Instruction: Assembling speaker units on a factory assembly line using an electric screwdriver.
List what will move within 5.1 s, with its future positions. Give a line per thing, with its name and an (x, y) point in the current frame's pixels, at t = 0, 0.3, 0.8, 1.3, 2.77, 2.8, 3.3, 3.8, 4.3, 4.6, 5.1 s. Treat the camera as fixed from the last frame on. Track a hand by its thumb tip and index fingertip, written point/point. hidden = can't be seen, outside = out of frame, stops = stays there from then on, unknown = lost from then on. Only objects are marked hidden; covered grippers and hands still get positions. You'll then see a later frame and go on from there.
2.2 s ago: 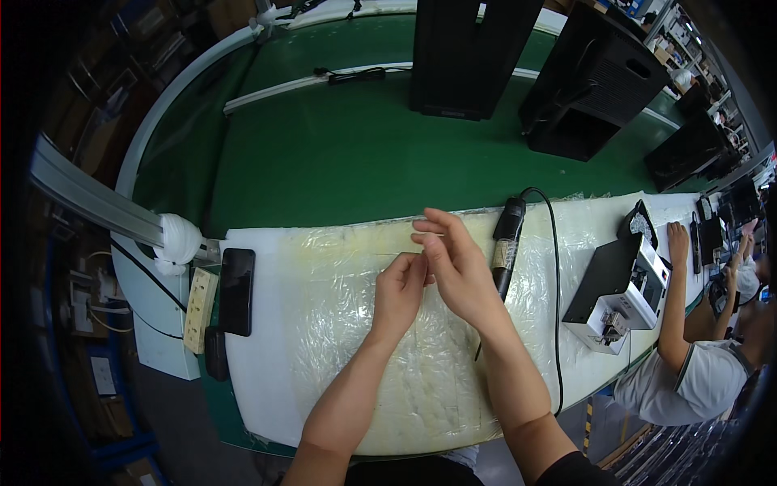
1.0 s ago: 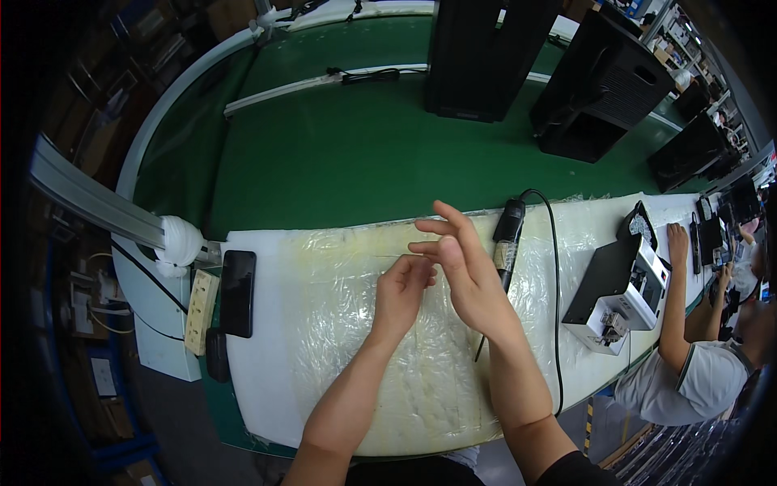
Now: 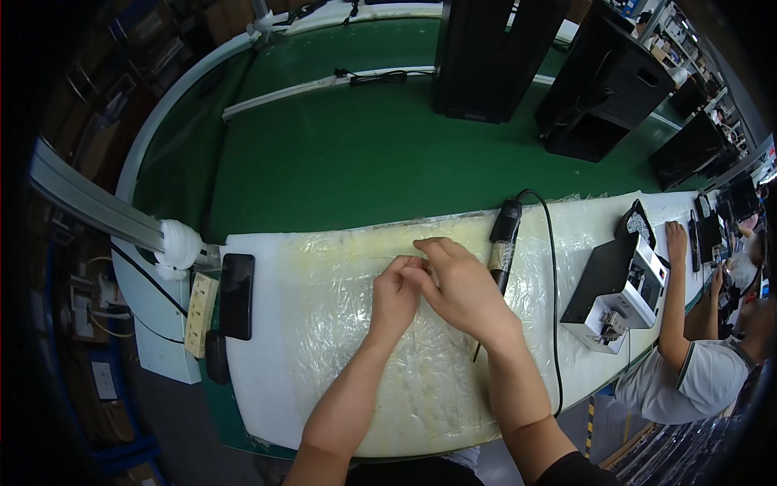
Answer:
right hand: (413, 272)/(425, 255) (418, 287)/(433, 262) (416, 290)/(430, 261) (414, 286)/(425, 261) (415, 293)/(429, 256) (414, 291)/(428, 256) (415, 294)/(433, 257) (419, 289)/(436, 252) (417, 300)/(434, 262) (410, 289)/(426, 262) (405, 288)/(419, 251)

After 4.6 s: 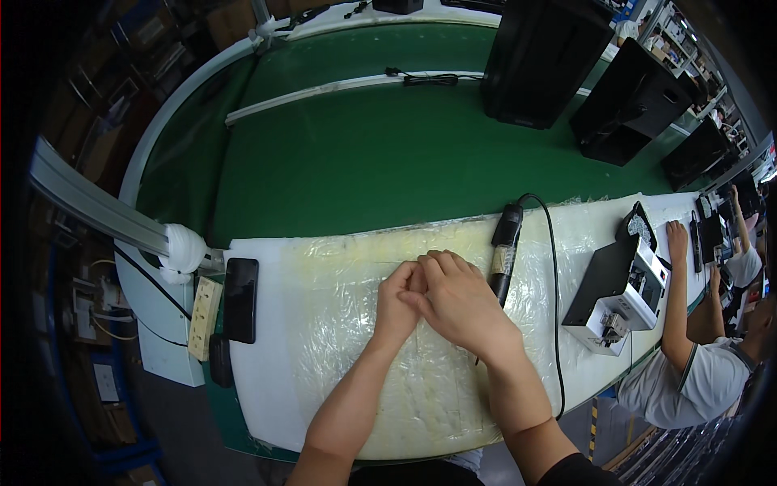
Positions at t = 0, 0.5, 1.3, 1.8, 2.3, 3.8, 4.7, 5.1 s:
left hand: (422, 277)/(427, 272) (423, 275)/(425, 270) (417, 262)/(425, 274) (420, 265)/(427, 273) (415, 263)/(429, 274) (425, 278)/(427, 271) (423, 268)/(427, 274) (421, 266)/(431, 277)

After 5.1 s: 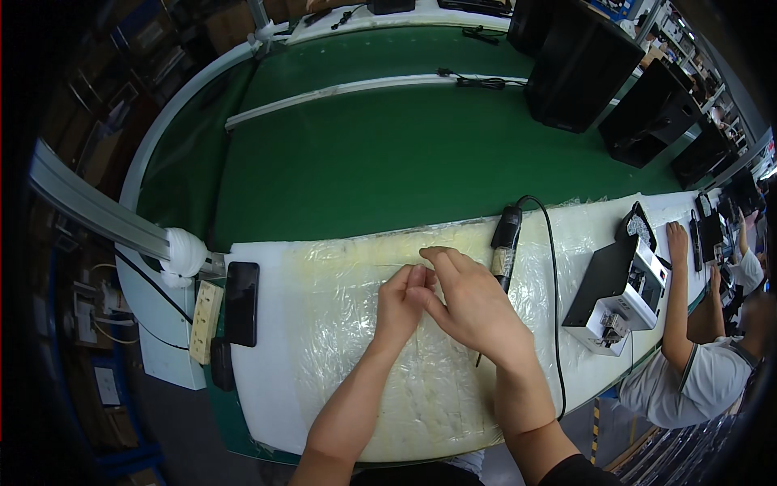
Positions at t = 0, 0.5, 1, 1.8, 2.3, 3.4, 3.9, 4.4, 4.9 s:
black corded electric screwdriver: (504, 260) (504, 260) (504, 260) (504, 260) (504, 260) (507, 270) (494, 261) (516, 252) (697, 359)
black speaker cabinet with power cord: hidden hidden (402, 46) (402, 46) (402, 46) (446, 167) (352, 209) (333, 358) (384, 383)
left hand: (421, 268)/(432, 279) (418, 266)/(431, 277) (418, 267)/(429, 279) (414, 267)/(426, 278) (439, 204)/(434, 201) (544, 102)/(520, 97) (161, 151)/(217, 203) (193, 388)/(216, 417) (215, 364)/(236, 400)
right hand: (421, 292)/(431, 256) (416, 296)/(431, 271) (415, 292)/(429, 269) (443, 267)/(459, 247) (492, 249)/(505, 228) (504, 240)/(518, 228) (506, 235)/(523, 232) (520, 243)/(537, 237) (724, 361)/(727, 334)

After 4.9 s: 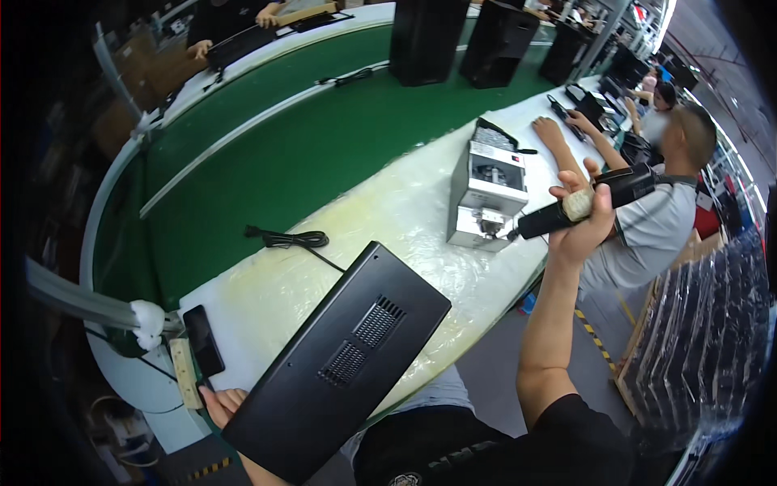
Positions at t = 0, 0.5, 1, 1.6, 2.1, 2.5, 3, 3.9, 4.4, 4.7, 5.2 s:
black corded electric screwdriver: (583, 203) (542, 193) (543, 154) (439, 152) (454, 133) (551, 185) (543, 184) (214, 259) (188, 264) (517, 188) (544, 168)
black speaker cabinet with power cord: (340, 361) (317, 367) (324, 366) (327, 368) (321, 362) (319, 362) (325, 362) (330, 372) (329, 364) (328, 356) (284, 364)
left hand: (201, 393)/(226, 413) (185, 357)/(211, 384) (377, 303)/(344, 268) (390, 300)/(355, 279) (368, 297)/(345, 269) (270, 363)/(258, 344) (278, 360)/(264, 344) (294, 362)/(270, 353) (280, 357)/(269, 350) (192, 354)/(218, 360) (110, 343)/(145, 361)
right hand: (606, 186)/(598, 165) (532, 184)/(560, 169) (568, 133)/(560, 68) (364, 199)/(413, 107) (400, 151)/(443, 78) (541, 174)/(569, 167) (538, 160)/(548, 120) (160, 361)/(150, 282) (172, 344)/(134, 260) (535, 142)/(489, 68) (534, 158)/(561, 147)

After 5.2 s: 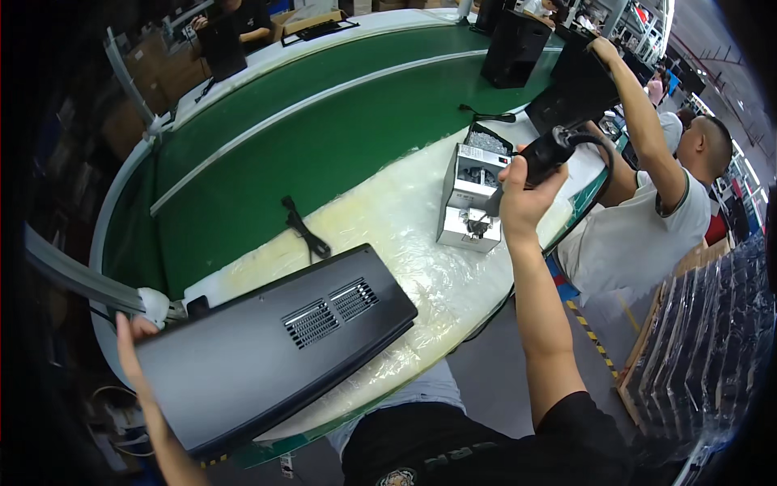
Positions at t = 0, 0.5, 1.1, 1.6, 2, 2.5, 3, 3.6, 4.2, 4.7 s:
black corded electric screwdriver: (532, 168) (571, 118) outside outside outside (545, 163) (567, 175) (265, 114) (246, 144) (227, 138)
black speaker cabinet with power cord: (279, 350) (323, 278) (322, 277) (323, 276) (312, 280) (315, 261) (332, 286) (335, 300) stops
left hand: (119, 315)/(149, 334) (357, 194)/(321, 153) (366, 200)/(324, 158) (369, 202)/(323, 156) (305, 170)/(298, 168) (187, 260)/(234, 250) (323, 190)/(315, 208) (319, 277)/(293, 260) (323, 278)/(293, 262) (307, 274)/(287, 258)
right hand: (517, 157)/(545, 146) (580, 98)/(593, 83) unknown

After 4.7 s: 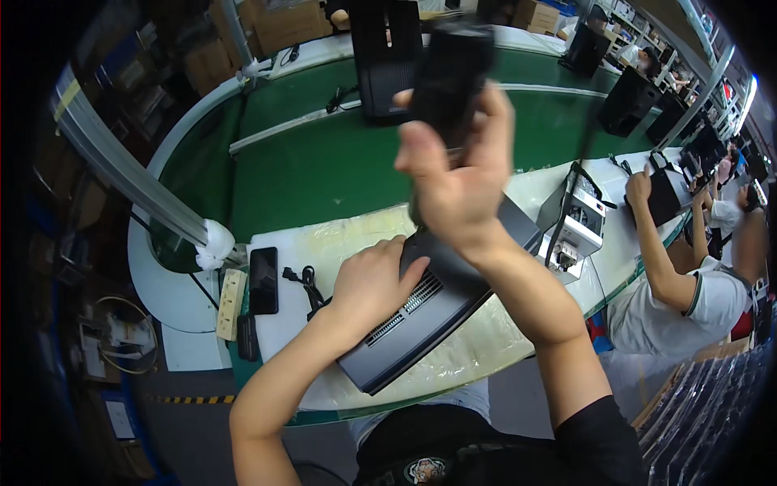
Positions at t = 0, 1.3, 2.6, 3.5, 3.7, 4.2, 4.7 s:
black corded electric screwdriver: (447, 109) (430, 186) (561, 185) (621, 238) (624, 250) (341, 240) (276, 245)
black speaker cabinet with power cord: (435, 295) (425, 303) (435, 283) (438, 275) (439, 278) (417, 317) (397, 322)
left hand: (419, 261)/(398, 240) (343, 310)/(342, 292) (322, 301)/(339, 288) (320, 318)/(323, 290) (331, 319)/(330, 291) (346, 317)/(341, 289) (347, 313)/(345, 291)
right hand: (425, 123)/(476, 71) (424, 202)/(442, 98) (583, 173)/(602, 109) (608, 230)/(640, 227) (620, 241)/(647, 231) (316, 284)/(359, 141) (253, 307)/(284, 195)

